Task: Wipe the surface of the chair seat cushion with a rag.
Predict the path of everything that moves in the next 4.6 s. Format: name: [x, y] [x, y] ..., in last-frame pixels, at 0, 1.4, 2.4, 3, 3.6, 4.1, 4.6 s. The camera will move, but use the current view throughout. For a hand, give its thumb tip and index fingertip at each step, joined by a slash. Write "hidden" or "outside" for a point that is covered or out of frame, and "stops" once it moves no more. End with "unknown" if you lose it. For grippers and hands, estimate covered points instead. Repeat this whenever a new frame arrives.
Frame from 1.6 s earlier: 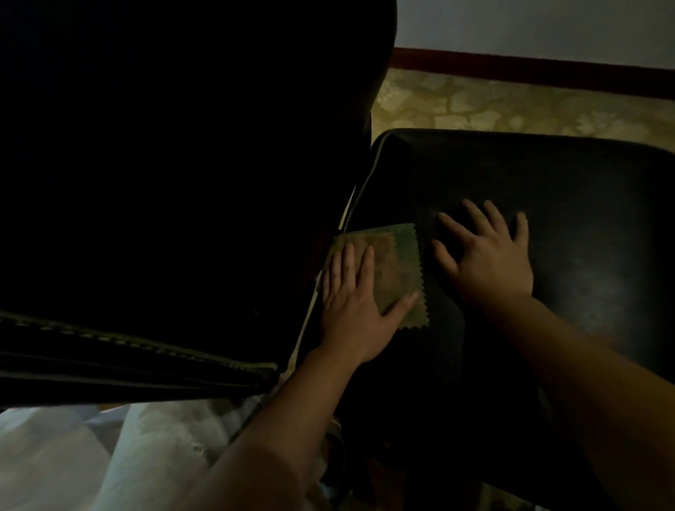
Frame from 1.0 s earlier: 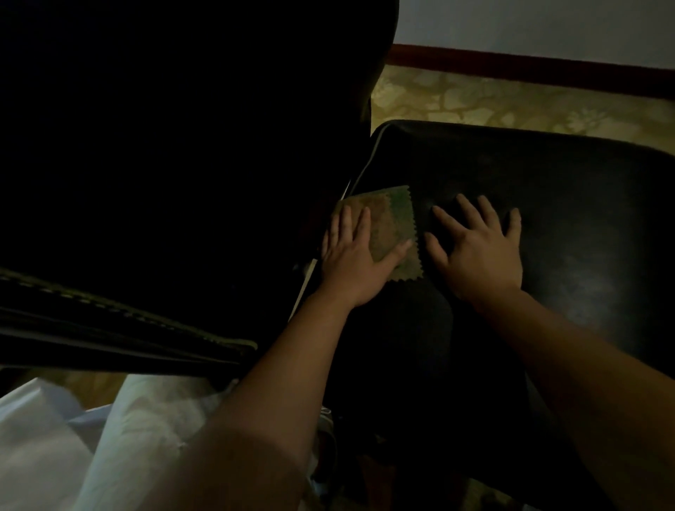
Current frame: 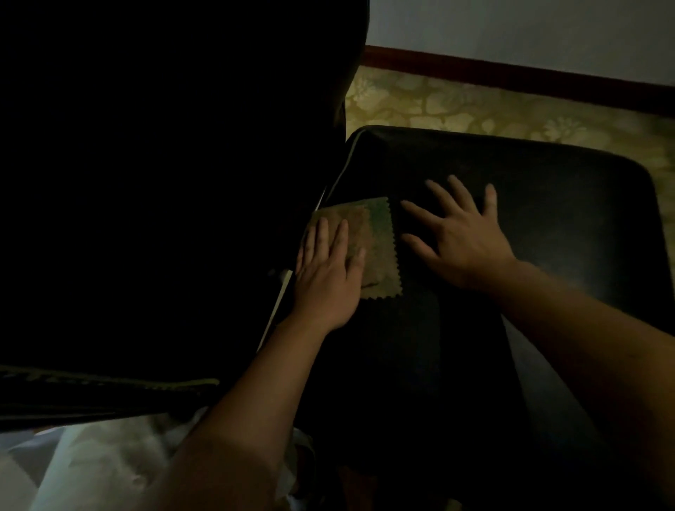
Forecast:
green and tan rag: [356, 249] [367, 219] [371, 214] [377, 207] [385, 173] stops
left hand: [359, 247]/[339, 214] [374, 224]/[348, 188] [380, 217]/[356, 183] [391, 210]/[365, 175] [405, 173]/[378, 144] [391, 167]/[376, 141] [390, 176]/[372, 148]
right hand: [405, 234]/[404, 199] [422, 222]/[420, 193] [426, 213]/[427, 182] [437, 200]/[438, 169] stops

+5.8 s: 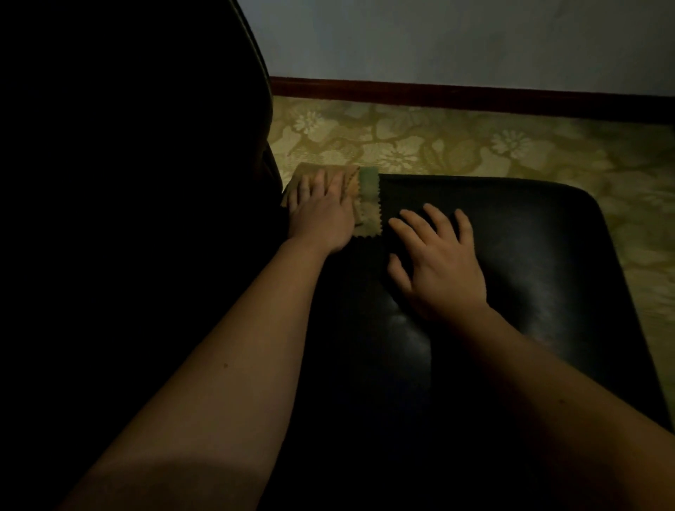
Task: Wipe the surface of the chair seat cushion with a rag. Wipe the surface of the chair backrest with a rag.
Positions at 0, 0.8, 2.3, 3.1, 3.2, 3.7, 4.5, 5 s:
green and tan rag: [337, 198] [386, 505] hidden hidden hidden hidden hidden hidden
left hand: [346, 191]/[336, 167] outside/[362, 444] unknown
right hand: [391, 255]/[396, 225] [418, 505]/[406, 484] unknown

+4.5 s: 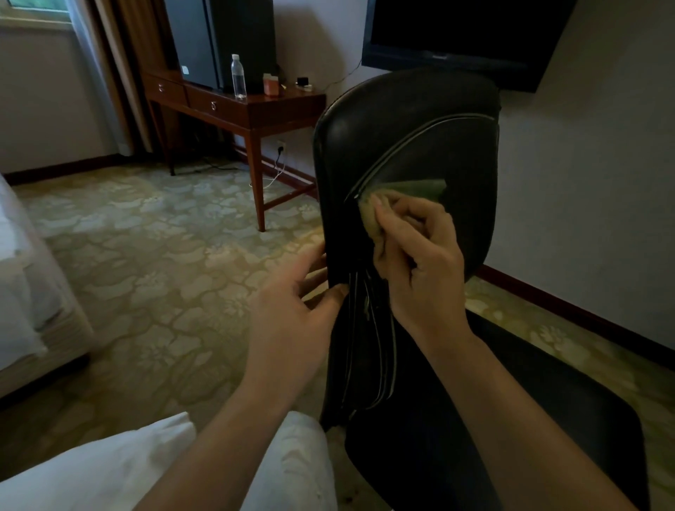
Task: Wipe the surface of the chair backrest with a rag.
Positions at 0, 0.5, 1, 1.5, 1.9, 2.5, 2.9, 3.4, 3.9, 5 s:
green and tan rag: [392, 213] [384, 200] [401, 204] [404, 210] [400, 202] [406, 213] [412, 241] [413, 262] [407, 233] [404, 221]
left hand: [348, 283]/[346, 237] [337, 303]/[322, 244] [337, 298]/[328, 243] [337, 305]/[327, 245] [337, 304]/[325, 246] [337, 299]/[328, 241] [337, 299]/[326, 242] [338, 300]/[326, 247] stops
right hand: [383, 235]/[378, 200] [385, 209]/[379, 178] [394, 244]/[390, 201] [390, 254]/[387, 217] [390, 239]/[385, 202] [394, 250]/[386, 217] [397, 278]/[391, 254] [395, 300]/[396, 268] [394, 273]/[393, 236] [389, 251]/[390, 210]

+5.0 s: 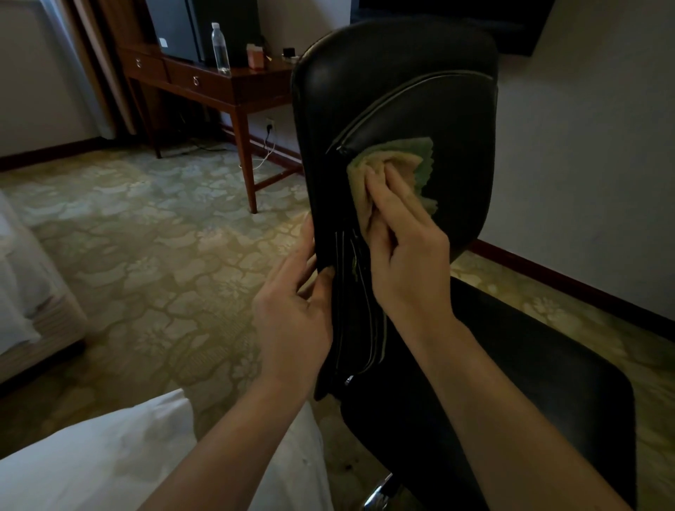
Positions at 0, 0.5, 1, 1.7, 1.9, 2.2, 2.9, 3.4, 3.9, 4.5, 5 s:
green and tan rag: [391, 181] [399, 204] [399, 223] [393, 211] [395, 217] [404, 238] [395, 210] [403, 249] [403, 257] [402, 262] [399, 243]
left hand: [323, 268]/[311, 213] [322, 268]/[306, 213] [324, 266]/[306, 213] [329, 271]/[309, 213] [324, 270]/[306, 212] [326, 269]/[307, 211] [326, 272]/[306, 213] [324, 276]/[305, 216] [323, 277]/[303, 220] [323, 281]/[304, 233] [324, 280]/[309, 237]
right hand: [376, 214]/[376, 170] [378, 235]/[383, 195] [387, 248]/[389, 214] [382, 238]/[381, 205] [381, 253]/[381, 221] [391, 266]/[394, 233] [384, 243]/[378, 210] [395, 281]/[394, 255] [387, 294]/[391, 267] [388, 294]/[389, 264] [388, 274]/[385, 245]

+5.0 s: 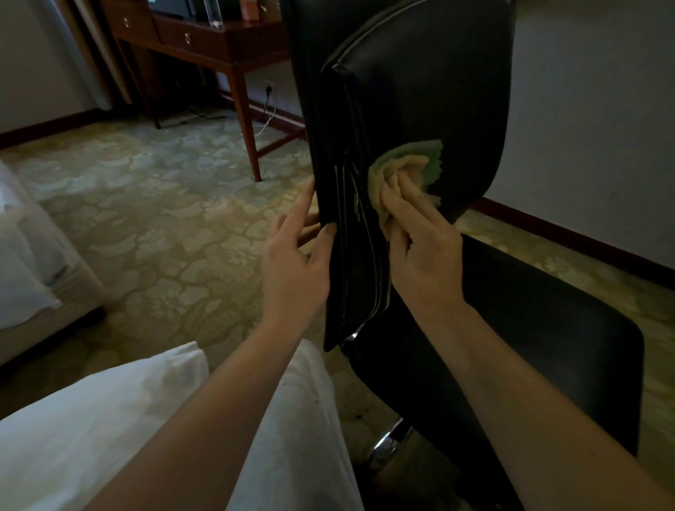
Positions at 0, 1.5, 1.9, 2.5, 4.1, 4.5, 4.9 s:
green and tan rag: [404, 180] [409, 203] [410, 237] [401, 184] [412, 224] [406, 210] [402, 178]
left hand: [328, 223]/[310, 175] [330, 233]/[312, 186] [332, 236]/[312, 189] [330, 243]/[314, 189] [333, 236]/[314, 176] [329, 238]/[311, 179] [326, 242]/[311, 180]
right hand: [393, 214]/[389, 184] [402, 226]/[398, 204] [410, 258]/[401, 236] [397, 208]/[391, 181] [415, 240]/[402, 214] [405, 231]/[392, 212] [404, 200]/[397, 171]

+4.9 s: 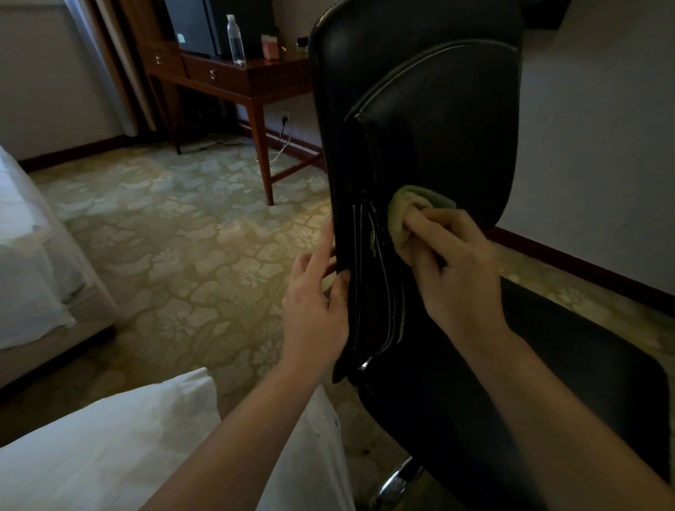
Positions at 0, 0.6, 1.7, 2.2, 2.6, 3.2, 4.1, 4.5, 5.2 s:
green and tan rag: [416, 216] [414, 222] [426, 242] [433, 271] [419, 279] [420, 273] [431, 261] [428, 287] [431, 299]
right hand: [417, 237]/[410, 209] [421, 244]/[412, 214] [426, 263]/[418, 234] [433, 288]/[426, 263] [416, 298]/[409, 281] [412, 291]/[407, 273] [428, 283]/[427, 257] [425, 305]/[419, 283] [425, 315]/[421, 294]

